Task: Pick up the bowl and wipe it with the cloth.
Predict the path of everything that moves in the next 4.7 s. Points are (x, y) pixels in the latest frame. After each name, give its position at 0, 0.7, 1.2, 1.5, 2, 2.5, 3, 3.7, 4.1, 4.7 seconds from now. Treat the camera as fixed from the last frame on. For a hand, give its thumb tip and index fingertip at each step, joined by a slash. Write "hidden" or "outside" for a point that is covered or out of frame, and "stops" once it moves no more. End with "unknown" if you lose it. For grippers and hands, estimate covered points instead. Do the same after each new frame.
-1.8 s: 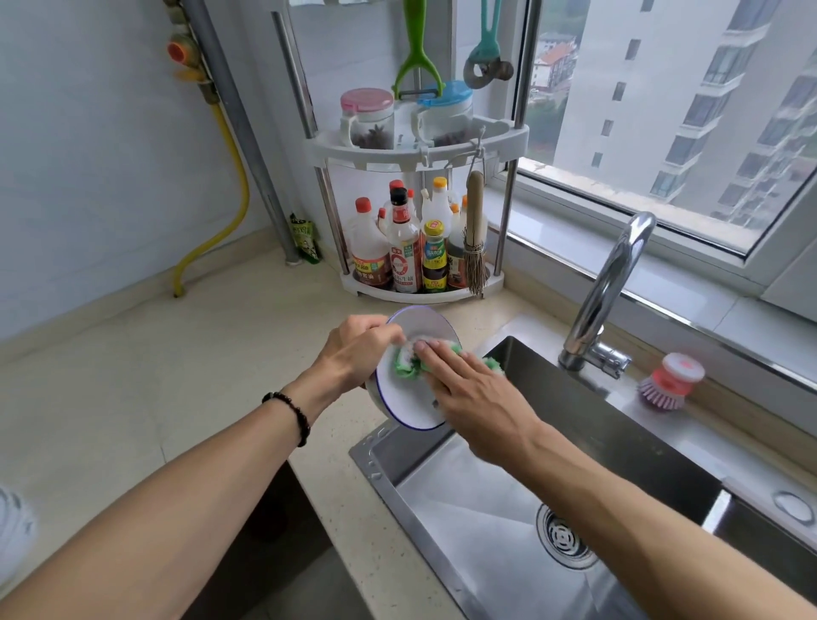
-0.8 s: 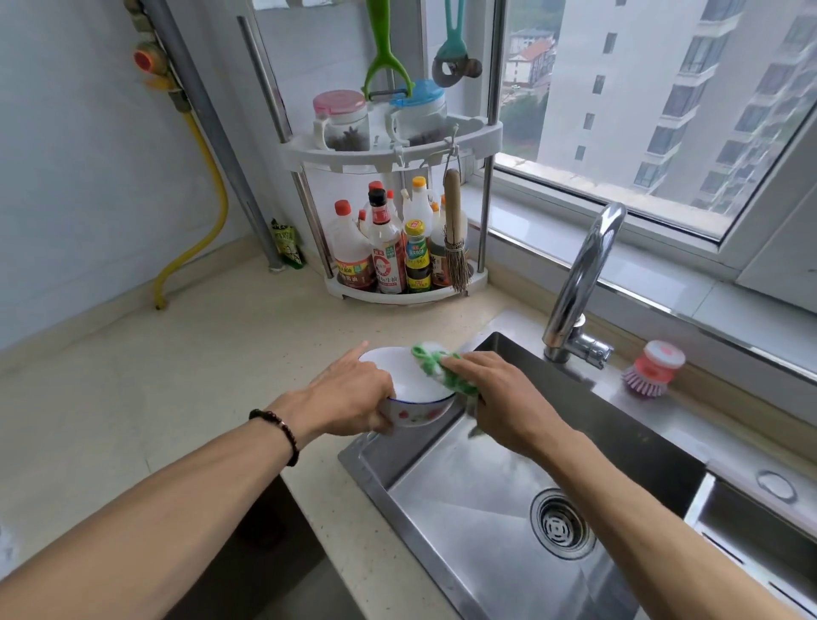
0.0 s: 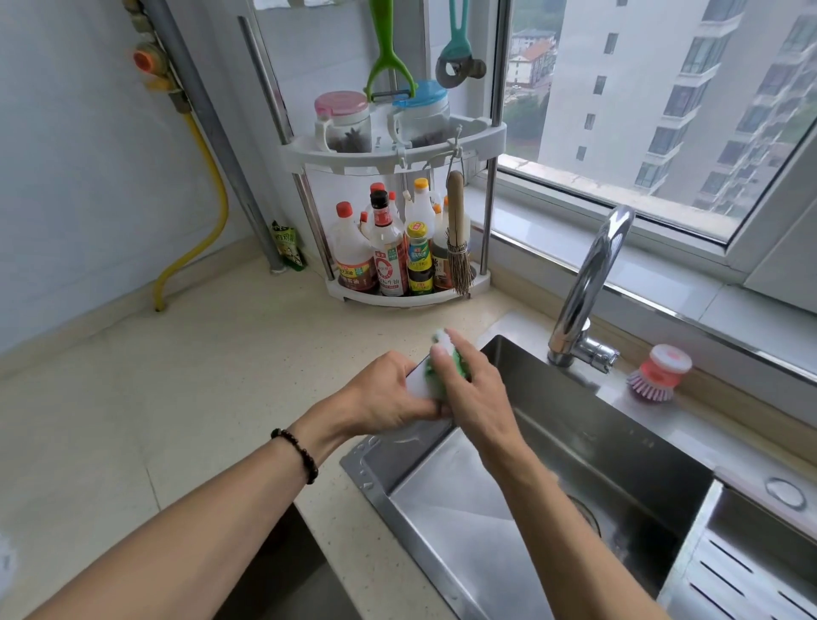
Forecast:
white bowl with red flower pattern: (419, 387) (419, 377) (412, 372) (430, 371) (427, 374) (426, 350) (417, 357) (420, 414) (432, 378) (431, 363)
green and white striped cloth: (443, 358) (435, 365) (445, 355) (487, 342) (457, 346) (443, 352) (417, 357) (445, 362) (453, 371) (479, 341)
left hand: (452, 410)/(442, 408) (441, 400)/(431, 397) (431, 390)/(426, 388) (450, 390)/(446, 381) (455, 397)/(452, 380) (442, 376)/(432, 372) (432, 391)/(424, 381) (441, 426)/(445, 401) (455, 400)/(449, 376) (450, 396)/(443, 351)
right hand: (430, 344)/(435, 329) (435, 337)/(425, 316) (447, 327)/(437, 306) (469, 324)/(437, 335) (458, 316)/(439, 317) (451, 309)/(430, 317) (428, 331)/(424, 300) (433, 337)/(440, 364) (460, 324)/(435, 345) (465, 300)/(433, 320)

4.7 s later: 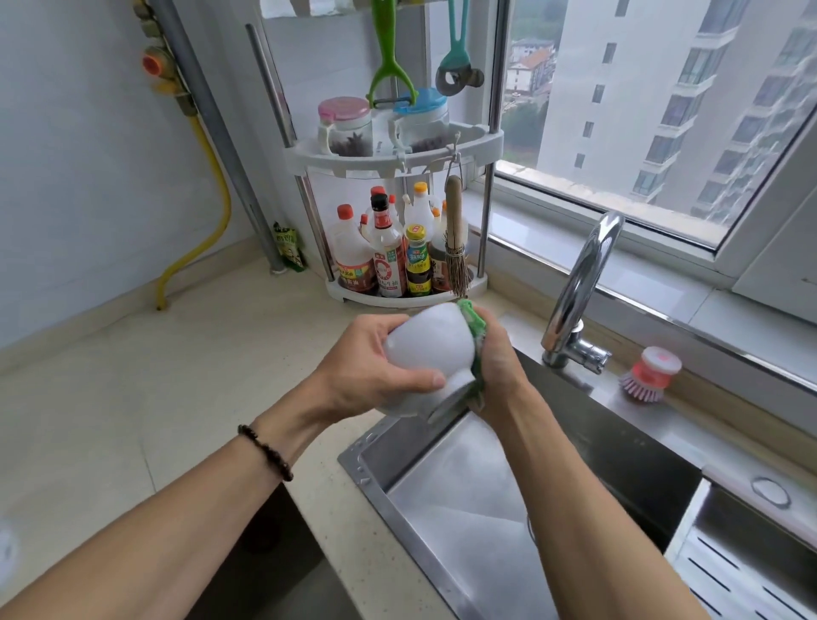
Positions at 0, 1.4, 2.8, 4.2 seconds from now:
white bowl with red flower pattern: (428, 359) (425, 357) (426, 372) outside
green and white striped cloth: (475, 339) (446, 340) (452, 351) outside
left hand: (446, 390)/(440, 347) (447, 389)/(441, 364) (440, 401)/(427, 388) outside
right hand: (461, 300)/(431, 319) (451, 308)/(422, 325) (444, 310)/(425, 328) outside

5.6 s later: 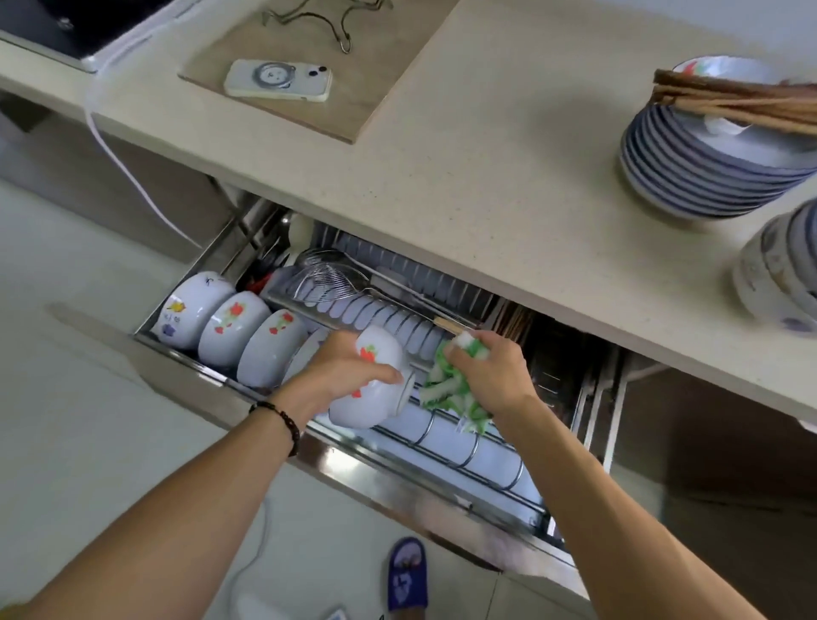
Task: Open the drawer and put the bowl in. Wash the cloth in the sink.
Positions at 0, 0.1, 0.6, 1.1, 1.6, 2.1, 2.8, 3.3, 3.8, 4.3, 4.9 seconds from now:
white bowl with red flower pattern: (369, 380) (364, 381) (361, 383) (379, 408) hidden hidden hidden hidden hidden hidden hidden
green and white striped cloth: (453, 384) (451, 380) (452, 381) (530, 378) outside hidden outside outside outside outside outside
left hand: (399, 377)/(385, 361) (395, 380)/(381, 366) (383, 386)/(363, 377) (465, 315)/(460, 337) outside unknown
right hand: (447, 345)/(457, 336) (447, 343)/(454, 337) (446, 344)/(451, 343) (586, 300)/(531, 311) outside unknown

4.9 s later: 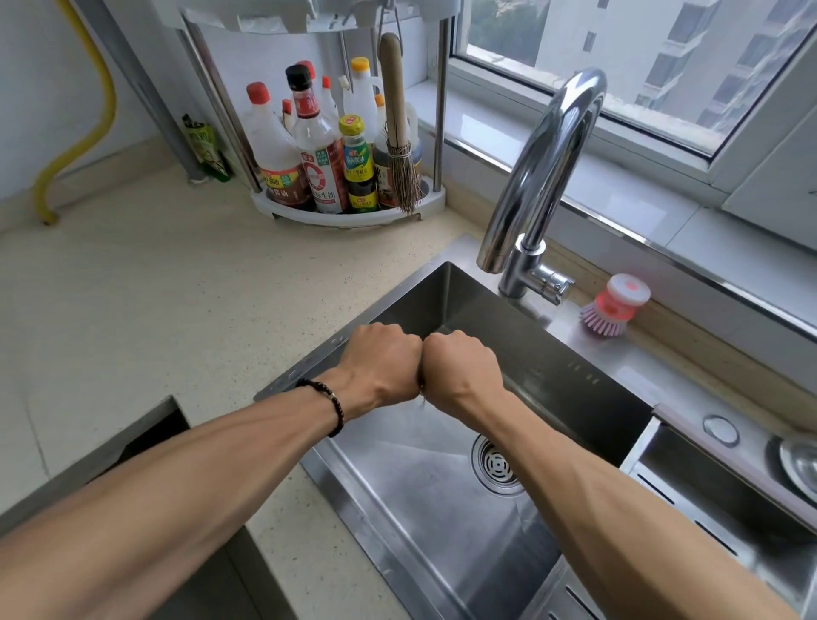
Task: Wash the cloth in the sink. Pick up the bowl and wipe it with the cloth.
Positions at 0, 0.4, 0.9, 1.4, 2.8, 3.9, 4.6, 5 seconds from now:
green and white striped cloth: (421, 375) (420, 377) (419, 379) (431, 358) outside outside outside outside
left hand: (407, 359)/(404, 364) (409, 349)/(410, 357) (372, 377)/(389, 366) (420, 380)/(409, 346) outside outside outside outside
right hand: (441, 367)/(434, 367) (436, 387)/(439, 386) (418, 410)/(427, 401) (440, 371)/(437, 349) outside outside outside outside

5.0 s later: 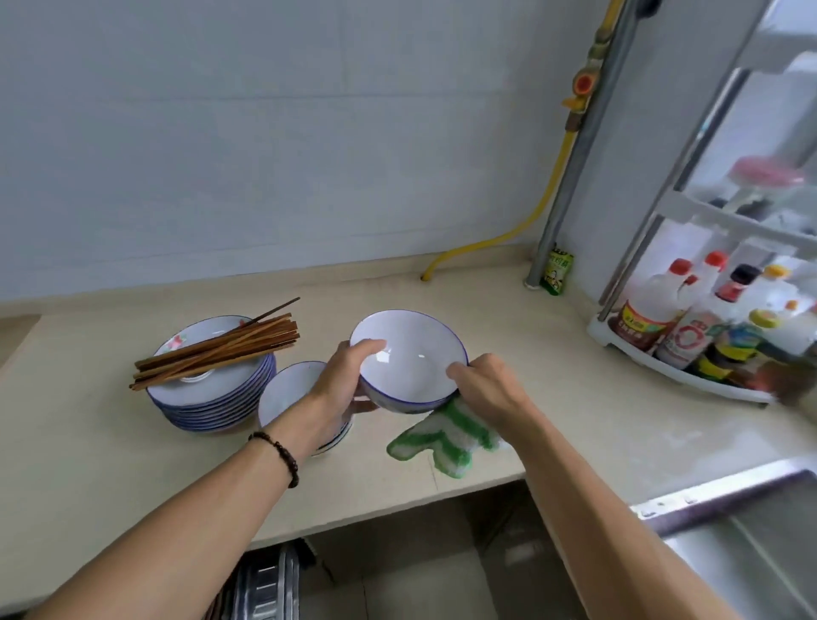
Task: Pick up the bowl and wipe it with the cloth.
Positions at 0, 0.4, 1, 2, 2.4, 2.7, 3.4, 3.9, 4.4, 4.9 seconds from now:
green and white striped cloth: (444, 435) (697, 543) outside outside outside outside outside outside outside outside
white bowl with blue rim: (408, 360) (717, 454) outside outside outside outside outside outside outside outside
left hand: (388, 340)/(386, 345) (632, 388)/(616, 396) outside outside outside outside outside outside outside outside
right hand: (457, 375)/(472, 383) (713, 454)/(692, 491) outside outside outside outside/(809, 544) outside outside/(812, 516) outside outside

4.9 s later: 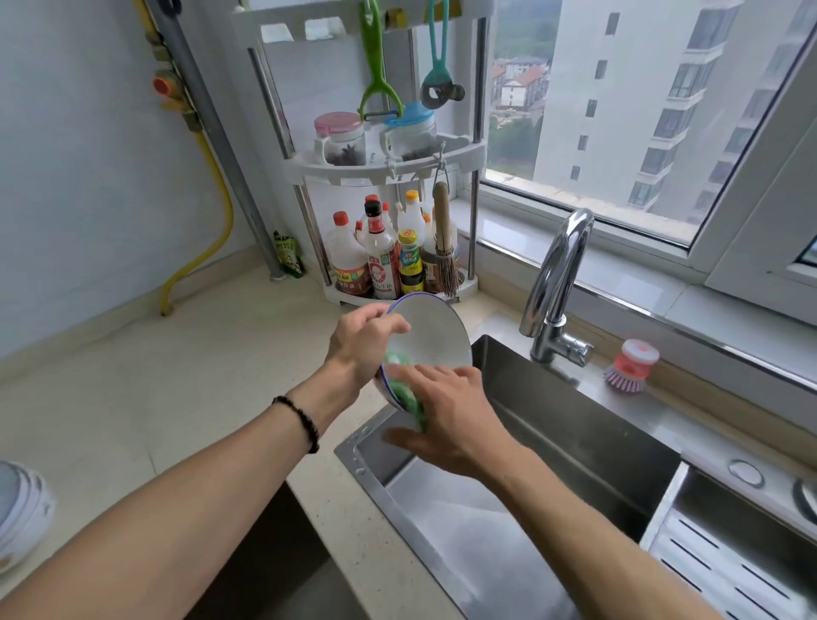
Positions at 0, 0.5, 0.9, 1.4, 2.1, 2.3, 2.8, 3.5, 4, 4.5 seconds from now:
green and white striped cloth: (403, 389) (419, 369) (405, 374) (416, 379) (424, 384) (431, 390) (446, 375) (431, 396) (434, 358) (439, 354)
white bowl with blue rim: (424, 348) (419, 355) (420, 359) (438, 337) (429, 361) (428, 374) (437, 367) (426, 390) (436, 373) (426, 392)
left hand: (409, 322)/(410, 324) (403, 335)/(400, 345) (407, 336)/(407, 346) (429, 327)/(421, 314) (413, 314)/(416, 312) (416, 327)/(417, 329) (417, 325)/(422, 333) (415, 353)/(409, 367) (422, 346)/(431, 341) (408, 364)/(416, 366)
right hand: (385, 426)/(383, 365) (392, 427)/(393, 376) (387, 434)/(387, 385) (414, 391)/(409, 362) (418, 440)/(399, 391) (435, 442)/(415, 391) (427, 465)/(421, 403) (452, 435)/(428, 430) (396, 464)/(403, 361) (470, 416)/(422, 360)

